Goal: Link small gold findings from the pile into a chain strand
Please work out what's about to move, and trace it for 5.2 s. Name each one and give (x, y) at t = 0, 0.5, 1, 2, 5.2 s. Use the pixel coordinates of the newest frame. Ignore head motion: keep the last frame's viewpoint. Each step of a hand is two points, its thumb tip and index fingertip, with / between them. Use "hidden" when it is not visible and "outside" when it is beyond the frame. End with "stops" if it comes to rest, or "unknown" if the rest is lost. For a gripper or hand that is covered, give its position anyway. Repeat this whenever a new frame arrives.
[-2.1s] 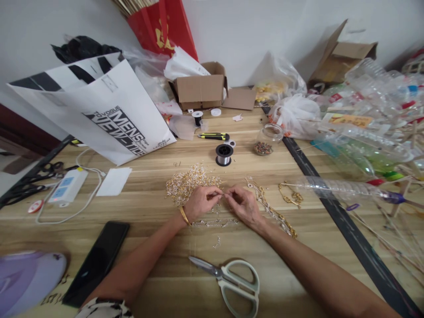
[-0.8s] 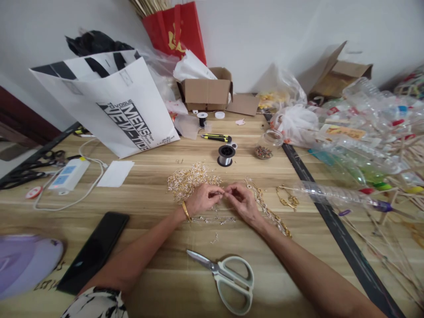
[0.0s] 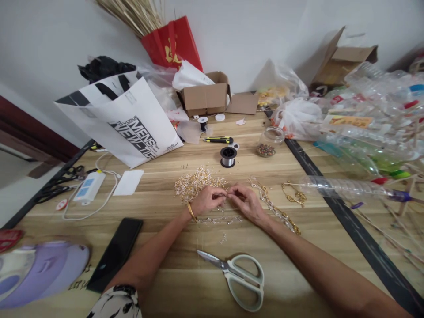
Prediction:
left hand: (225, 199)/(230, 202) (226, 198)/(229, 199) (229, 201)/(231, 202) (228, 193)/(227, 198) (206, 191)/(212, 178)
right hand: (229, 195)/(229, 197) (232, 192)/(232, 195) (238, 187)/(238, 189) (227, 200)/(228, 193) (229, 195)/(228, 196)

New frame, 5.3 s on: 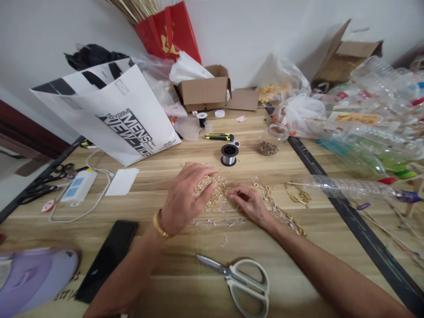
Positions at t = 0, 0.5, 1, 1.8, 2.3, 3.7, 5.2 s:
left hand: (213, 186)/(218, 178) (211, 190)/(212, 191) (223, 190)/(221, 192) (214, 184)/(217, 182) (218, 187)/(217, 186) (219, 185)/(217, 189) (226, 194)/(224, 197)

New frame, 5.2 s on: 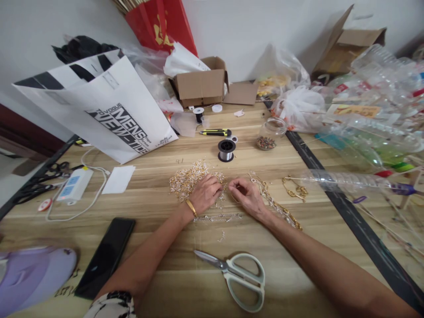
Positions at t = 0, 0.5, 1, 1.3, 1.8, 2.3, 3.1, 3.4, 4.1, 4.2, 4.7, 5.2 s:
left hand: (223, 190)/(221, 193) (218, 184)/(218, 186) (221, 186)/(221, 187) (224, 190)/(225, 191) (224, 190)/(225, 191) (221, 185)/(221, 186) (222, 182)/(224, 182) (227, 191)/(228, 191) (224, 189)/(225, 191) (224, 189)/(225, 191) (223, 189)/(224, 190) (222, 187)/(222, 187)

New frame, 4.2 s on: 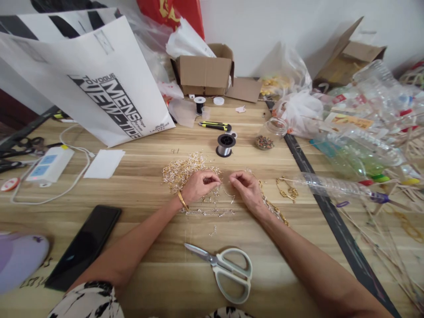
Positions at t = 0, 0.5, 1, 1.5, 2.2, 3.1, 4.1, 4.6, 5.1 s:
thin strand with small gold findings: (230, 180) (228, 182) (230, 180) (228, 183) (223, 187) (225, 185) stops
left hand: (220, 184)/(221, 185) (219, 184)/(221, 184) (218, 182)/(219, 182) (207, 168)/(207, 168) (201, 184)/(207, 187) (206, 190)/(206, 194) (208, 187)/(208, 190) stops
right hand: (231, 179)/(231, 181) (230, 181)/(228, 182) (231, 179)/(231, 182) (228, 182)/(228, 185) (226, 188)/(224, 189) stops

